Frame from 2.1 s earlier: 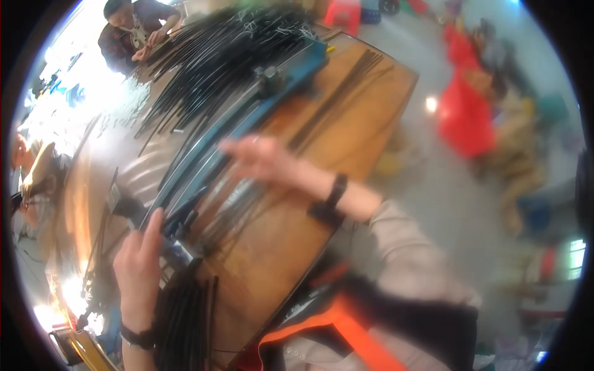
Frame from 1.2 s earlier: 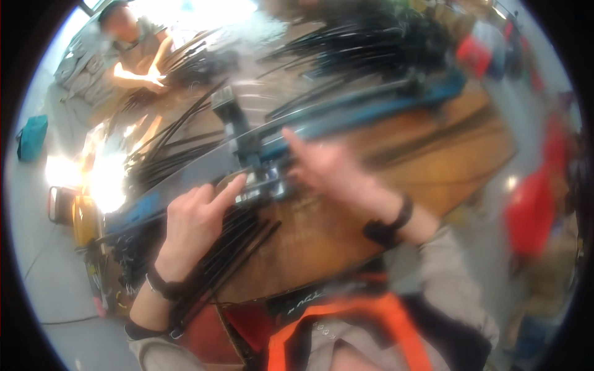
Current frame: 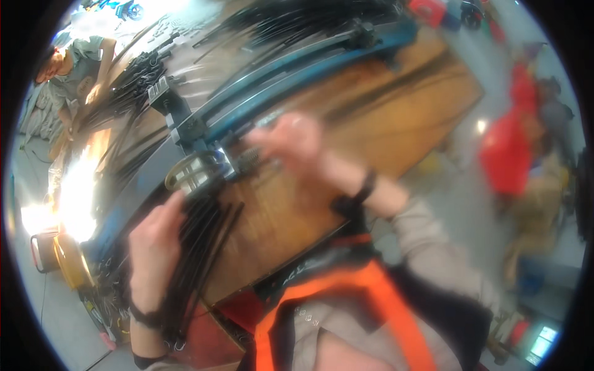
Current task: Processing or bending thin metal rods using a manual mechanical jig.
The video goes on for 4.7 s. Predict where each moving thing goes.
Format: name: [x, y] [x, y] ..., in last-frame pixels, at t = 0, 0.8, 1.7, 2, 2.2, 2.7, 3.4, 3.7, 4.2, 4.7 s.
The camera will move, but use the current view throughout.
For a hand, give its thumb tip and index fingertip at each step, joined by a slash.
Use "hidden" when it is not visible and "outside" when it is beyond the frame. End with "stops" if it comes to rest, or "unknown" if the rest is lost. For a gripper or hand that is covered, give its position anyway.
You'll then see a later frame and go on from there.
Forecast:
black metal tube shaft: [172, 211] [98, 248] [131, 169] [131, 170] [135, 168] [138, 160] [114, 169] hidden hidden hidden
black metal tube shaft: [210, 262] [210, 262] [210, 262] [210, 262] [210, 262] [210, 262] [210, 262] [213, 284] [222, 284] [179, 244]
long thin coil spring: [283, 130] [155, 108] [251, 77] [250, 77] hidden hidden hidden hidden hidden hidden
long thin coil spring: hidden hidden hidden hidden hidden hidden hidden hidden [318, 159] [343, 131]
left hand: [175, 214]/[180, 191] [99, 254]/[95, 247] [167, 142]/[162, 145] [166, 140]/[163, 145] [171, 142]/[169, 146] [163, 146]/[164, 148] [140, 152]/[137, 149] [234, 236]/[226, 239] [253, 238]/[247, 240] [231, 214]/[237, 198]
right hand: [262, 151]/[253, 147] [159, 133]/[159, 130] [328, 40]/[329, 37] [329, 41]/[326, 36] [317, 61]/[304, 53] [276, 130]/[265, 116] [276, 189]/[265, 180] [265, 189]/[261, 186] [284, 194]/[272, 190] [293, 166]/[281, 137]

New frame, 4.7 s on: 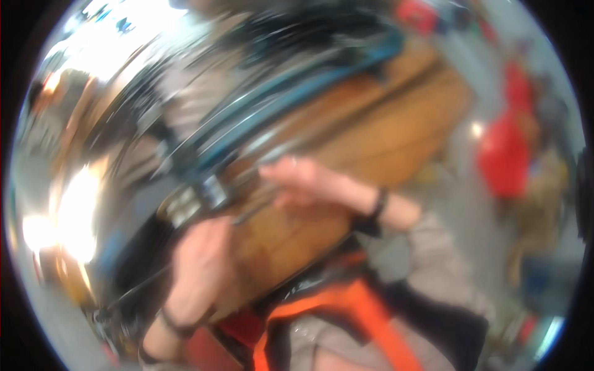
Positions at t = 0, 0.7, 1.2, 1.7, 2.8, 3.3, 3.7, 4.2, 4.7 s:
black metal tube shaft: [176, 264] [182, 166] [157, 196] [89, 217] [109, 246] [141, 185] [147, 188] [142, 185] [126, 190]
long thin coil spring: [329, 153] [320, 101] [263, 132] [180, 111] [181, 116] [246, 97] [227, 113] hidden hidden
left hand: [223, 237]/[227, 222] [203, 158]/[217, 133] [162, 191]/[167, 164] [86, 242]/[83, 234] [102, 254]/[96, 244] [163, 174]/[158, 178] [161, 170]/[160, 174] [157, 171]/[159, 173] [152, 168]/[147, 164]
right hand: [281, 189]/[268, 162] [299, 106]/[302, 84] [246, 145]/[233, 127] [180, 142]/[178, 136] [197, 120]/[193, 126] [316, 62]/[315, 60] [292, 95]/[279, 85] [255, 157]/[245, 143] [269, 177]/[259, 165]

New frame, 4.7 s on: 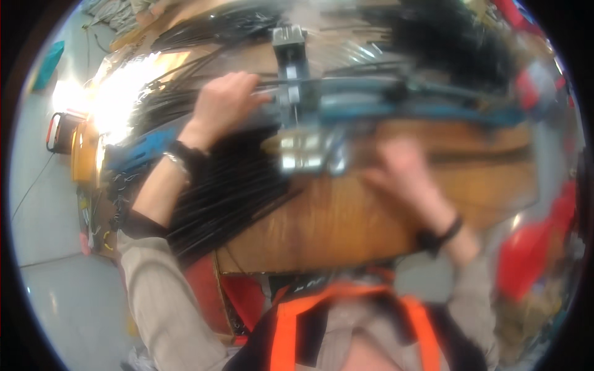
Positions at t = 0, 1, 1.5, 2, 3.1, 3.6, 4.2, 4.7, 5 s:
black metal tube shaft: [241, 232] [230, 258] [236, 242] [327, 105] [228, 153] [232, 180] [199, 132] [124, 163] [137, 162]
long thin coil spring: hidden [397, 187] [417, 191] [459, 134] [411, 158] [399, 165] [421, 129] [297, 53] [275, 56]
left hand: [254, 87]/[250, 80] [294, 230]/[288, 228] [298, 229]/[307, 218] [350, 111]/[379, 98] [230, 171]/[249, 143] [247, 197]/[262, 177] [202, 158]/[209, 140] [120, 170]/[118, 161] [134, 170]/[132, 160]
right hand: [374, 168]/[372, 151] [352, 196]/[345, 194] [366, 199]/[360, 185] [442, 124]/[450, 110] [386, 158]/[384, 139] [368, 169]/[367, 158] [409, 138]/[414, 125] [282, 74]/[283, 70] [266, 81]/[266, 77]

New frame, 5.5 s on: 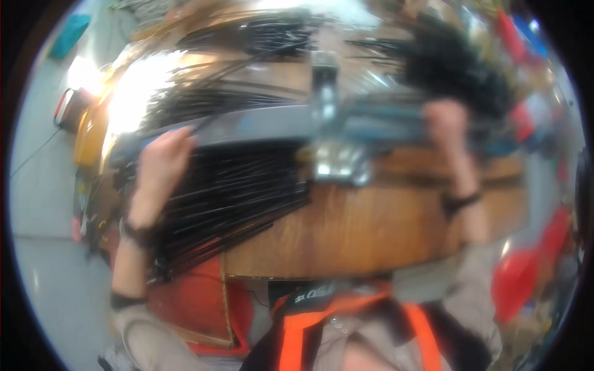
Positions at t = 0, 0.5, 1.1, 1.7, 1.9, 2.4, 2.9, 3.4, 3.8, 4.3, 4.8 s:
black metal tube shaft: [176, 141] [241, 101] [241, 108] [250, 104] [251, 105] [259, 103] hidden hidden hidden hidden hidden
black metal tube shaft: hidden hidden hidden hidden hidden hidden hidden [235, 234] [255, 231] [385, 103] [399, 118]
long thin coil spring: [371, 97] [386, 104] [387, 102] hidden hidden hidden hidden hidden hidden hidden hidden
long thin coil spring: hidden hidden hidden hidden hidden hidden hidden [406, 203] [427, 201] [459, 162] [479, 156]
left hand: [195, 137]/[195, 127] [293, 109]/[279, 112] [303, 108]/[291, 109] [290, 108]/[285, 110] [289, 108]/[286, 109] [296, 102]/[297, 101] [253, 157]/[254, 151] [291, 218]/[294, 211] [312, 226]/[319, 213] [374, 113]/[407, 105] [392, 124]/[421, 120]
right hand: [429, 111]/[427, 110] [458, 124]/[458, 124] [458, 122]/[458, 121] [407, 164]/[408, 151] [396, 161]/[399, 148] [380, 169]/[384, 159] [386, 189]/[380, 180] [358, 206]/[352, 200] [367, 210]/[363, 200] [450, 159]/[458, 147] [461, 152]/[469, 142]

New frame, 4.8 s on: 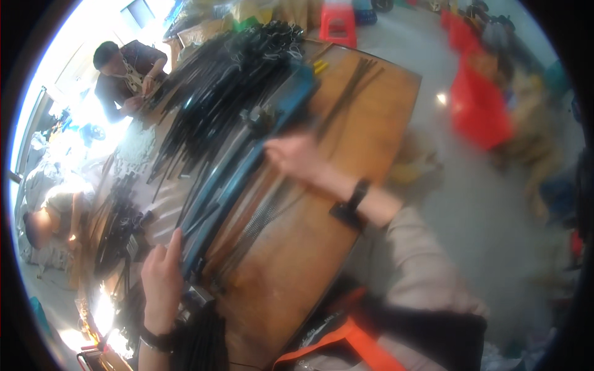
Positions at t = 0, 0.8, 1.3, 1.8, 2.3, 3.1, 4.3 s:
black metal tube shaft: [172, 252] [157, 298] [120, 340] [137, 357] [143, 332] [146, 304] [132, 310]
long thin coil spring: [269, 148] [252, 230] [177, 231] [143, 275] [195, 210] [191, 212] hidden
left hand: [177, 256]/[182, 230] [156, 307]/[155, 285] [122, 347]/[117, 341] [138, 360]/[132, 354] [149, 315]/[146, 309] [159, 283]/[160, 288] [142, 289]/[141, 288]
right hand: [252, 173]/[245, 158] [206, 271]/[188, 255] [176, 245]/[175, 241] [152, 285]/[151, 283] [222, 161]/[220, 162] [225, 174]/[211, 172] [242, 263]/[232, 261]

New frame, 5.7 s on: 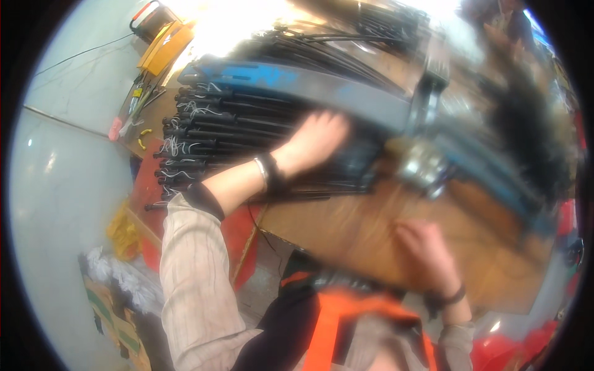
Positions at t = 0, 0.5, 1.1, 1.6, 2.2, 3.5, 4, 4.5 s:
black metal tube shaft: [274, 128] [284, 159] [384, 195] [475, 151] [446, 132] [279, 55] [256, 53] [344, 74]
long thin coil spring: [469, 237] [472, 242] [485, 259] [515, 231] [506, 248] [431, 85] [447, 98] [467, 134]
left hand: [338, 135]/[338, 131] [344, 188]/[357, 181] [378, 195]/[399, 193] [466, 157]/[482, 160] [439, 139]/[461, 139] [275, 64]/[274, 50] [252, 62]/[255, 49] [393, 94]/[386, 92]
right hand: [401, 232]/[398, 226] [419, 210]/[418, 216] [437, 225]/[443, 217] [503, 212]/[513, 203] [480, 206]/[499, 195] [420, 91]/[421, 86] [445, 111]/[442, 108] [520, 182]/[520, 180]

